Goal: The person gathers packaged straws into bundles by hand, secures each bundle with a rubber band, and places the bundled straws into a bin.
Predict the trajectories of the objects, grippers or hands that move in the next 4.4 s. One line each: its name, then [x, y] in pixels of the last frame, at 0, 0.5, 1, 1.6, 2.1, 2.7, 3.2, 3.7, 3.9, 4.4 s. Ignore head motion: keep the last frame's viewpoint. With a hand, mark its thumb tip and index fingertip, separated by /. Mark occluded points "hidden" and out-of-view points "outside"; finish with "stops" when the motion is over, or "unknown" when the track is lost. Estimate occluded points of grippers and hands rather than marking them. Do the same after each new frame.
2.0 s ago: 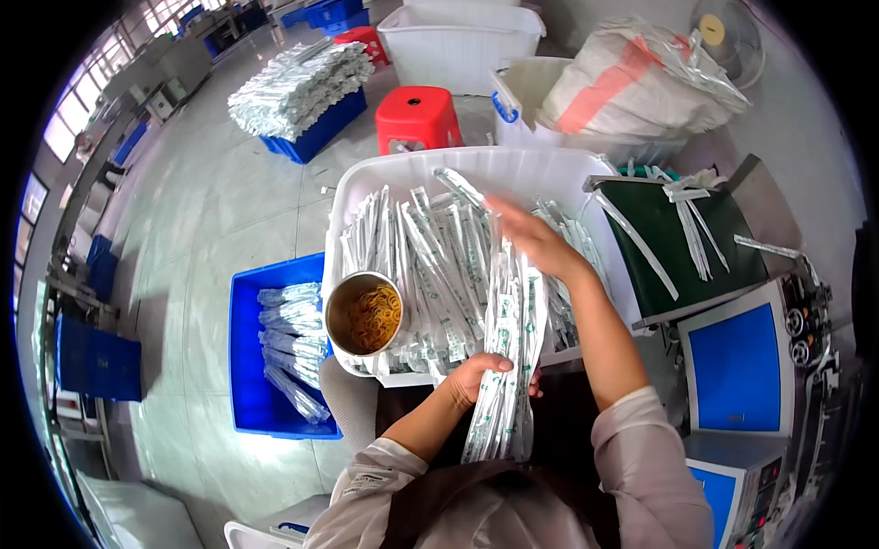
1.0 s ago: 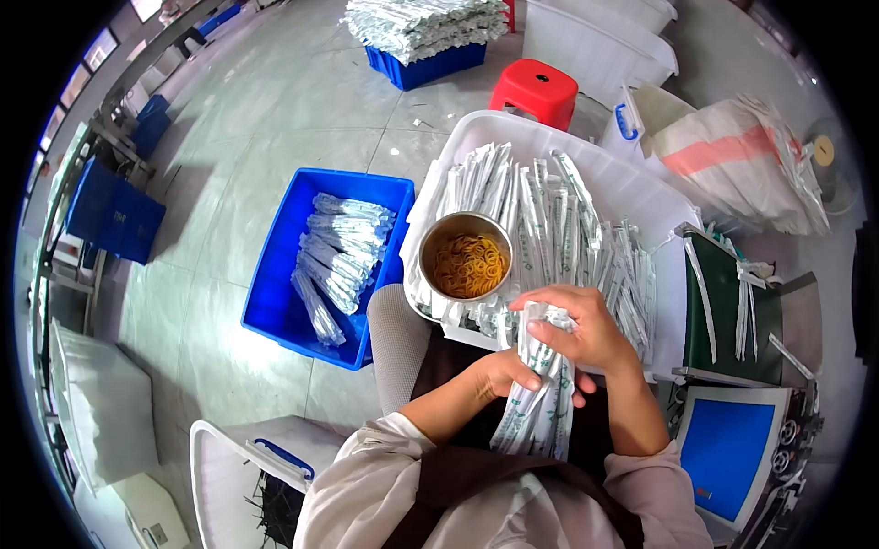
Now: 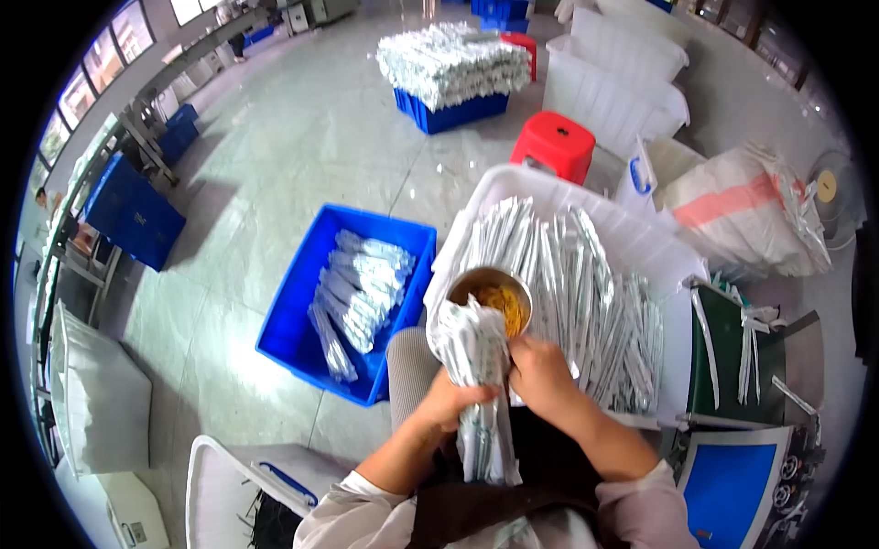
bundle of wrapped straws: [481, 387] [551, 397] [535, 413] [545, 448] [534, 424] [351, 312] hidden hidden hidden hidden
left hand: [492, 393]/[497, 361] [563, 417]/[596, 375] [526, 419]/[565, 406] [566, 462]/[594, 445] [538, 448]/[579, 433] [342, 315]/[349, 312] [427, 354]/[413, 340] [430, 356]/[417, 339] [431, 357]/[419, 334] [438, 355]/[425, 334]
right hand: [508, 363]/[508, 356] [592, 334]/[601, 326] [615, 398]/[623, 388] [576, 426]/[574, 389] [585, 375]/[597, 299] [523, 389]/[520, 358] [604, 346]/[619, 348] [599, 341]/[605, 344] [623, 330]/[647, 331] [604, 347]/[617, 349]

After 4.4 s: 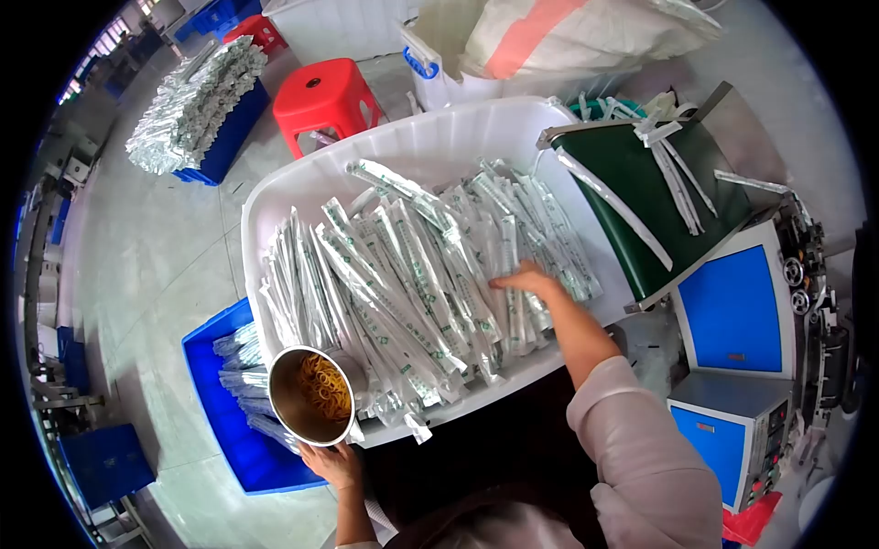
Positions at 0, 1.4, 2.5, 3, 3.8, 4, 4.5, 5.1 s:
bundle of wrapped straws: hidden hidden [416, 295] [439, 293] [494, 361] [484, 404] [453, 462] [403, 476]
metal cup of rubber bands: [315, 395] [315, 395] [315, 395] [315, 395] [289, 398] [295, 405] stops
left hand: [331, 434]/[305, 427] [333, 433]/[309, 428] [334, 434]/[312, 431] [332, 440]/[311, 436] [336, 422]/[303, 410] [414, 446]/[356, 414] [465, 478]/[485, 437] [418, 488]/[421, 445]
right hand: [490, 286]/[511, 266] [462, 254]/[487, 229] [399, 314]/[427, 284] [417, 313]/[443, 275] [507, 401]/[498, 371] [496, 460]/[486, 414] [442, 452]/[455, 351] [396, 321]/[409, 304]

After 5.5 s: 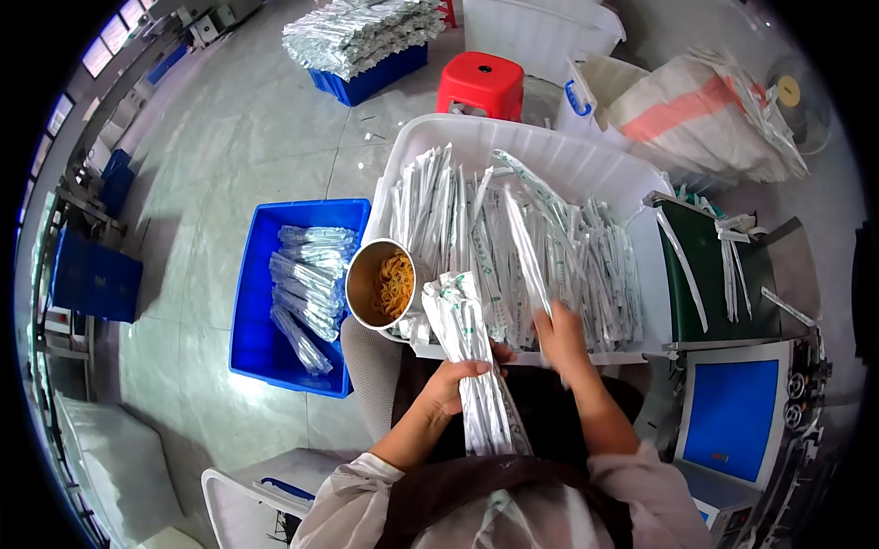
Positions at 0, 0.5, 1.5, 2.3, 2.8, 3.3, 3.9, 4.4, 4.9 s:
bundle of wrapped straws: [474, 364] [506, 388] [218, 422] [590, 413] [649, 393] [672, 372] [785, 387] [619, 464] [453, 464]
metal cup of rubber bands: [382, 284] [382, 284] [386, 285] [560, 288] [586, 308] stops
single wrapped straw: [533, 268] [537, 348] hidden hidden hidden hidden hidden hidden hidden
left hand: [485, 368]/[502, 344] [505, 338]/[521, 326] [381, 423]/[394, 380] [464, 413]/[485, 374] [509, 391]/[521, 355] [527, 379]/[543, 348] [555, 417]/[598, 389] [546, 421]/[576, 395] [548, 442]/[578, 425]
right hand: [537, 311]/[542, 318] [538, 397]/[535, 409] [415, 278]/[427, 250] [575, 295]/[581, 280] [571, 297]/[568, 299] [611, 317]/[613, 306] [613, 294]/[612, 287] [597, 376]/[616, 286] [587, 394]/[549, 357]

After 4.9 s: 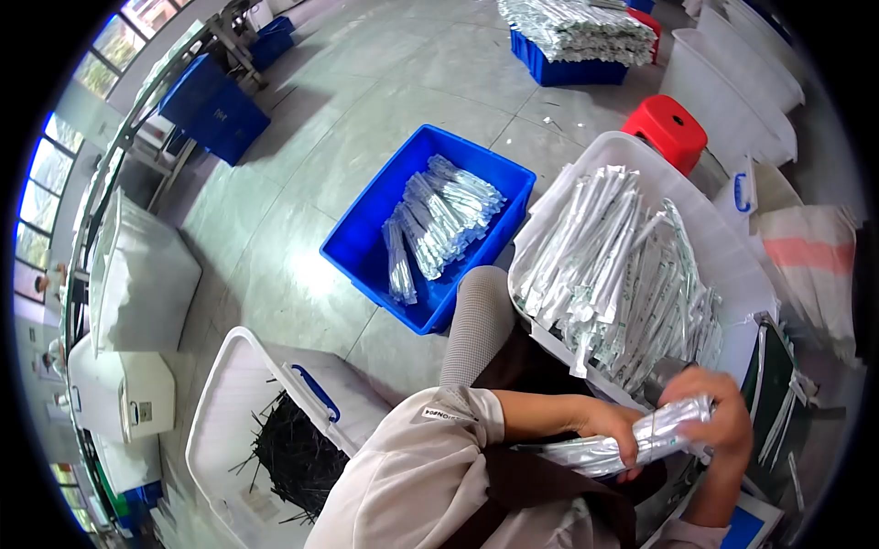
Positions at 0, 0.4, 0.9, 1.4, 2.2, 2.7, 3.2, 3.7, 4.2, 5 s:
bundle of wrapped straws: [625, 439] [503, 301] [371, 214] [398, 224] [402, 204] [402, 204] [402, 204] [402, 204] hidden hidden
left hand: [624, 467]/[645, 466] [545, 420]/[549, 393] [394, 255]/[376, 255] [416, 261]/[417, 267] [420, 255]/[405, 263] [443, 200]/[433, 208] [397, 269]/[379, 284] [404, 249]/[394, 267] [467, 229]/[452, 217] [612, 248]/[582, 244]
right hand: [679, 440]/[673, 393] [530, 371]/[530, 337] [472, 291]/[490, 263] [473, 309]/[493, 273] [471, 314]/[498, 283] [484, 301]/[491, 273] [467, 296]/[485, 270] [487, 302]/[494, 284] [477, 306]/[487, 277] [603, 273]/[619, 285]

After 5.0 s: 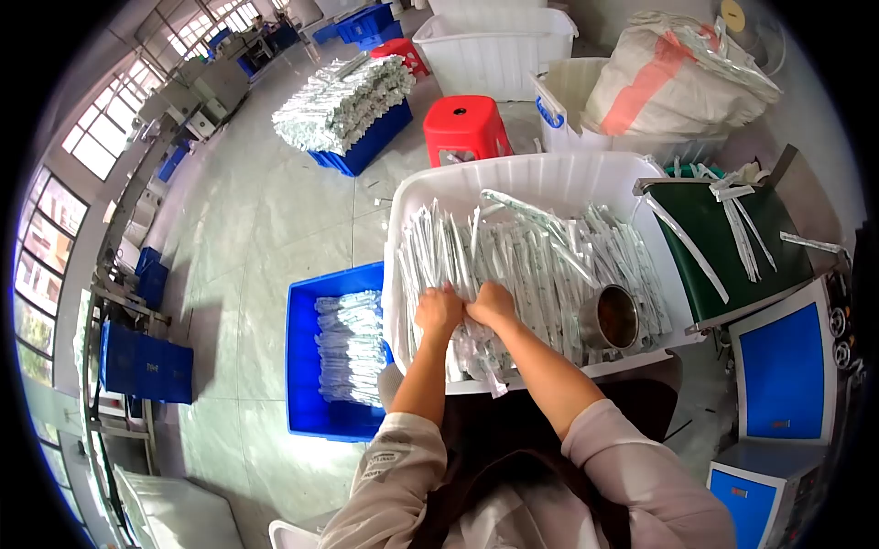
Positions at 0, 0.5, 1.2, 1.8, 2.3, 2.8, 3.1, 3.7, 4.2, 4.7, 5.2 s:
bundle of wrapped straws: [453, 288] [460, 286] [493, 332] [515, 350] [441, 290] [524, 379] [529, 387] [512, 388] [522, 389] [536, 381] [563, 372]
small bunch of wrapped straws: hidden hidden hidden [406, 313] [420, 329] stops
left hand: [450, 281]/[432, 296] [444, 287]/[449, 303] [492, 335]/[480, 357] [475, 323]/[443, 316] [470, 301]/[463, 255] [526, 371]/[546, 365] [523, 385]/[569, 360] [515, 365]/[524, 332] [535, 368]/[538, 341] [555, 369]/[560, 342] [590, 366]/[581, 362]
right hand: [459, 304]/[483, 299] [452, 285]/[463, 279] [494, 349]/[492, 338] [519, 383]/[509, 365] [473, 361]/[483, 299] [524, 423]/[527, 379] [516, 327]/[506, 313] [563, 441]/[515, 449] [609, 325]/[606, 326] [608, 317]/[607, 319] [591, 334]/[590, 334]

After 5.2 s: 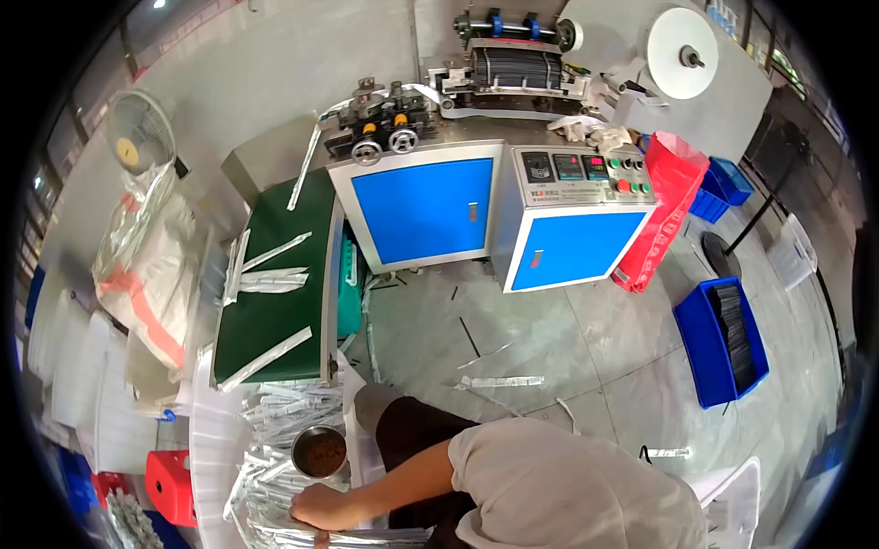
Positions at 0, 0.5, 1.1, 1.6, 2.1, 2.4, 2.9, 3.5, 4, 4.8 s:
bundle of wrapped straws: [343, 537] outside outside outside outside outside stops
bundle of wrapped straws: hidden hidden hidden hidden hidden outside outside [332, 540] [330, 547] outside
left hand: [324, 535]/[329, 529] outside/[325, 538] outside outside outside outside outside outside/[298, 534] outside/[304, 543] outside
right hand: [307, 515]/[309, 513] [282, 485]/[276, 487] outside outside outside/[322, 543] outside/[298, 517] outside/[284, 518] outside/[321, 538] outside/[315, 535] [307, 530]/[299, 520]

